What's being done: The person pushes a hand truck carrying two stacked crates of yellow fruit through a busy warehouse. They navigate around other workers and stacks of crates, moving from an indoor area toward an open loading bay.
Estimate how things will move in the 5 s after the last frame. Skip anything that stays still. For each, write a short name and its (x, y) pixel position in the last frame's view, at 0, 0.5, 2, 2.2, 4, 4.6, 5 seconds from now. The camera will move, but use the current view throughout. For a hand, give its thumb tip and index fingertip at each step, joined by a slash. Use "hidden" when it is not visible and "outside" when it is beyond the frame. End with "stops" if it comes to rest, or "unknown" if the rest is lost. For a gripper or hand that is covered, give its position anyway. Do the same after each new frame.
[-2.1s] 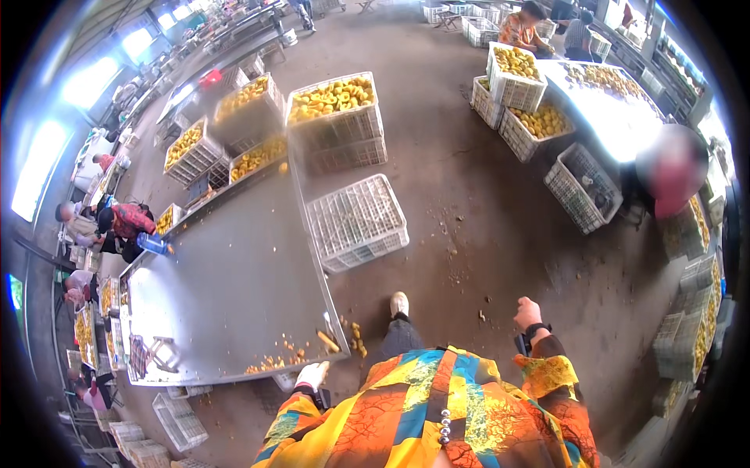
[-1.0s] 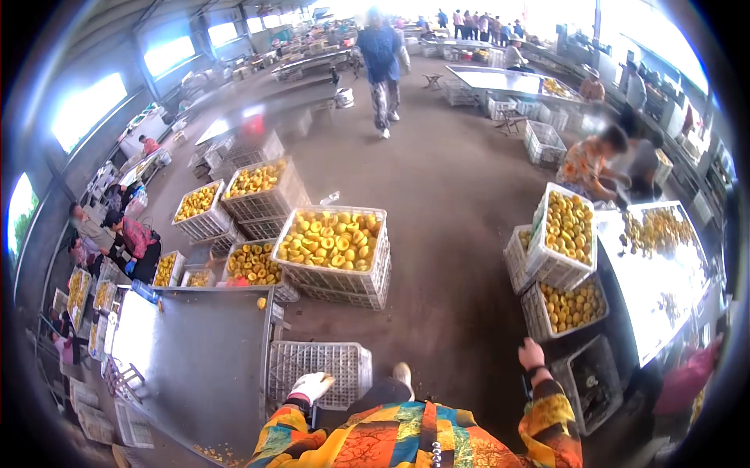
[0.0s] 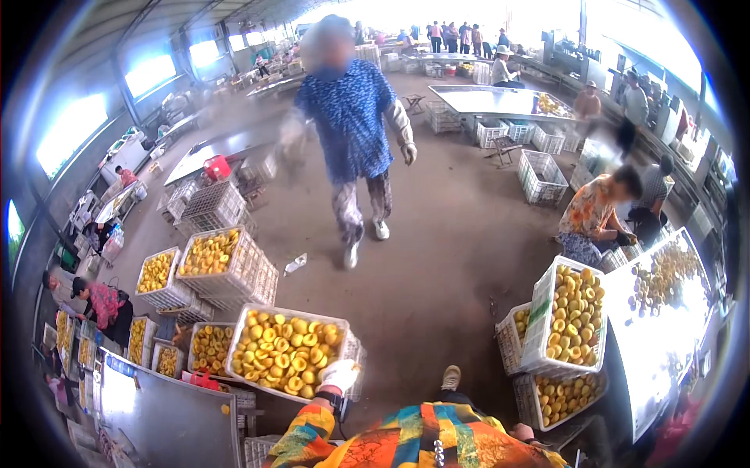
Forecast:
left hand: (358, 369)/(354, 367) (386, 315)/(380, 318) (374, 215)/(368, 227) (371, 194)/(362, 203) (339, 145)/(333, 151) (341, 120)/(336, 126) (331, 116)/(327, 120)
right hand: (508, 434)/(511, 433) (495, 324)/(498, 323) (469, 214)/(470, 217) (489, 234)/(490, 236) (407, 112)/(409, 114) (416, 131)/(418, 132) (397, 106)/(397, 109)

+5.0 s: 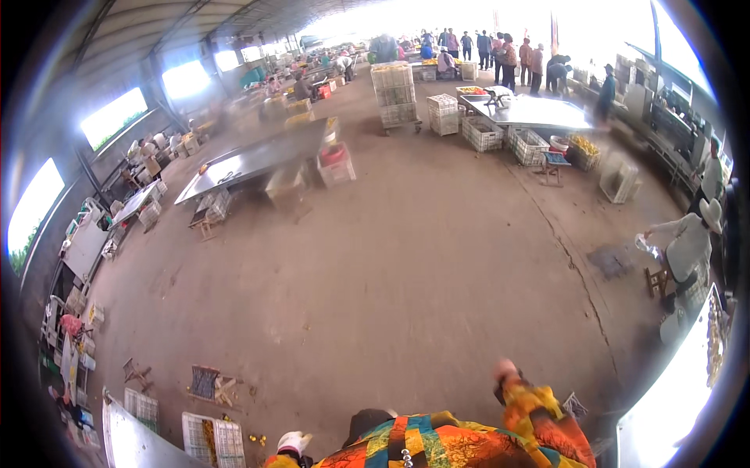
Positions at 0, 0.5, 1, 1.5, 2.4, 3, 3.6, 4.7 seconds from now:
left hand: (314, 442)/(305, 444) (314, 378)/(307, 383) (315, 295)/(308, 301) (311, 278)/(305, 286) (314, 199)/(309, 205) (343, 155)/(339, 160) (338, 147)/(334, 153) (358, 83)/(355, 79)
right hand: (486, 370)/(486, 372) (472, 345)/(476, 350) (464, 296)/(465, 301) (411, 209)/(414, 213) (411, 170)/(413, 172) (430, 188)/(432, 190) (420, 148)/(422, 150) (406, 81)/(410, 80)

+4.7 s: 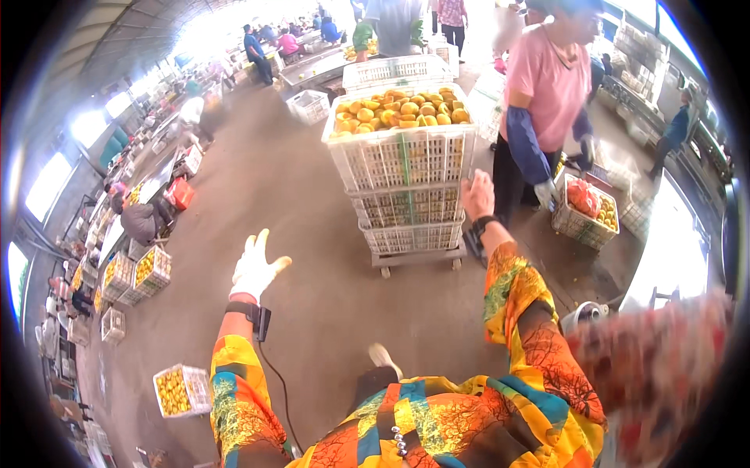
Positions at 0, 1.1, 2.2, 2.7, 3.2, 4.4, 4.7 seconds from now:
hand truck with stacked white crates of yellow fruit: (405, 158) (400, 131) (404, 128) (409, 126) (425, 114) stops
left hand: (286, 261)/(263, 231) (326, 137)/(328, 140) (325, 133)/(330, 141) (337, 129)/(340, 134) (359, 113)/(361, 117) (370, 109)/(369, 112) (370, 110)/(369, 113)
right hand: (464, 181)/(477, 170) (481, 132)/(487, 143) (481, 128)/(487, 136) (486, 124)/(492, 132) (504, 108)/(509, 117) stops

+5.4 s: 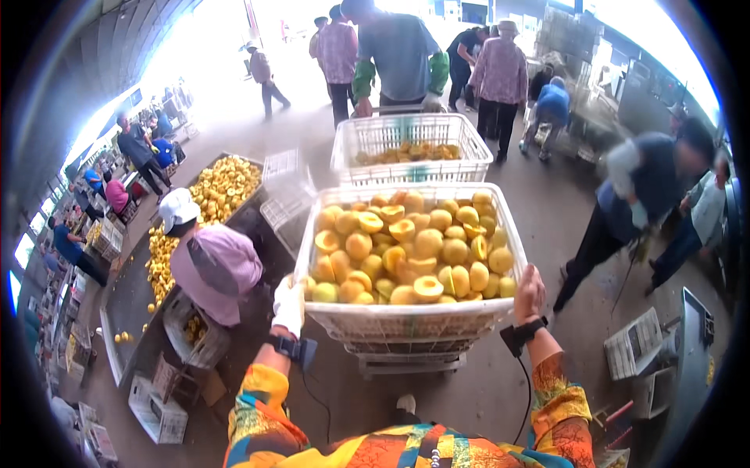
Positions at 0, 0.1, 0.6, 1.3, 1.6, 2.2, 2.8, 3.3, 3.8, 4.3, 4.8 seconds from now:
hand truck with stacked white crates of yellow fruit: (410, 257) (411, 258) (413, 257) (343, 327) (361, 327) (351, 431) (352, 464) (340, 457) (320, 432) (341, 410) (305, 388)
left hand: (305, 278)/(304, 274) (307, 279)/(307, 275) (304, 276)/(303, 272) (253, 341)/(255, 335) (265, 343)/(266, 335) (254, 432)/(253, 423) (243, 455)/(242, 448) (248, 455)/(246, 448) (228, 426)/(230, 421) (242, 413)/(246, 408) (214, 384)/(216, 381)
right hand: (530, 263)/(528, 265) (533, 266)/(531, 268) (529, 261)/(527, 262) (491, 336)/(491, 331) (503, 337)/(500, 331) (508, 437)/(509, 423) outside/(502, 454) (507, 462)/(514, 446) (489, 433)/(493, 421) (509, 406)/(512, 401) (460, 395)/(464, 394)

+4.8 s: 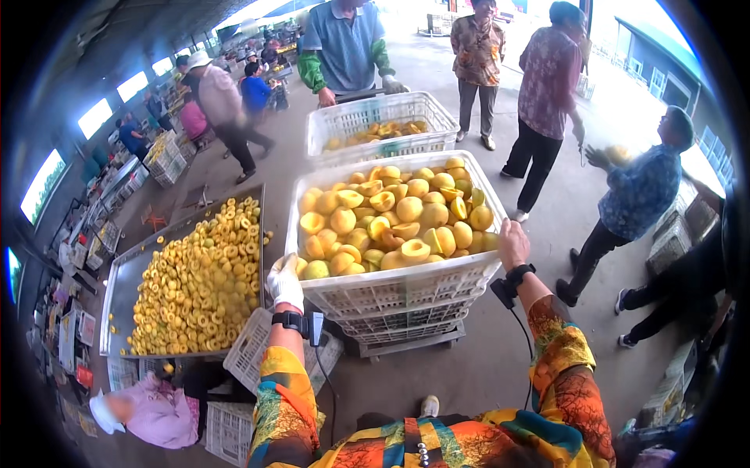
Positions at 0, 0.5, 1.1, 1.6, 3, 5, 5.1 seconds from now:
hand truck with stacked white crates of yellow fruit: (395, 227) (417, 212) (399, 200) (398, 198) (415, 164) (486, 335) (494, 333)
left hand: (295, 254)/(295, 254) (327, 239)/(328, 240) (305, 226)/(304, 227) (304, 226)/(303, 224) (333, 177)/(332, 178) (348, 356)/(342, 349) (349, 348)/(343, 341)
right hand: (510, 220)/(511, 230) (529, 209)/(528, 218) (510, 196)/(508, 205) (509, 196)/(509, 207) (510, 168)/(509, 177) (579, 339)/(573, 343) (580, 336)/(576, 338)

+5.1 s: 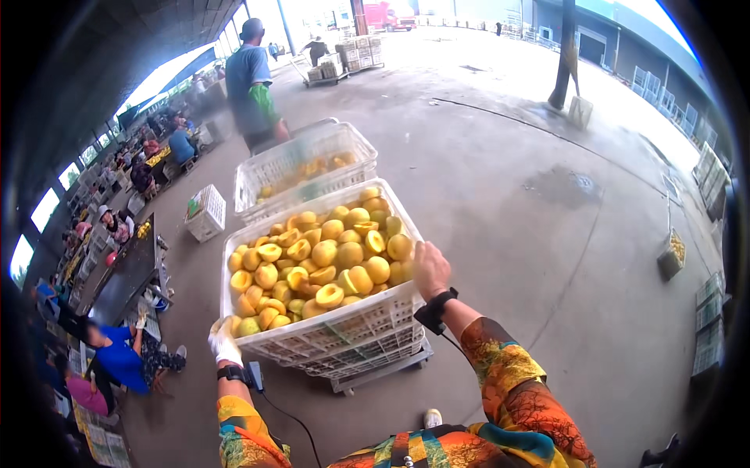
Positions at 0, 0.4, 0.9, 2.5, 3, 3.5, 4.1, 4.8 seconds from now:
hand truck with stacked white crates of yellow fruit: (321, 271) (323, 270) (321, 252) (295, 172) (271, 185) (285, 179) (283, 179) (290, 176)
left hand: (227, 319)/(225, 317) (230, 314)/(230, 312) (231, 298)/(232, 297) (228, 218)/(228, 220) (221, 219)/(222, 220) (227, 218)/(226, 221) stops
right hand: (415, 247)/(420, 253) (424, 240)/(426, 249) (414, 225)/(418, 234) (359, 153)/(363, 159) (347, 155)/(353, 162) (351, 153)/(356, 161) stops

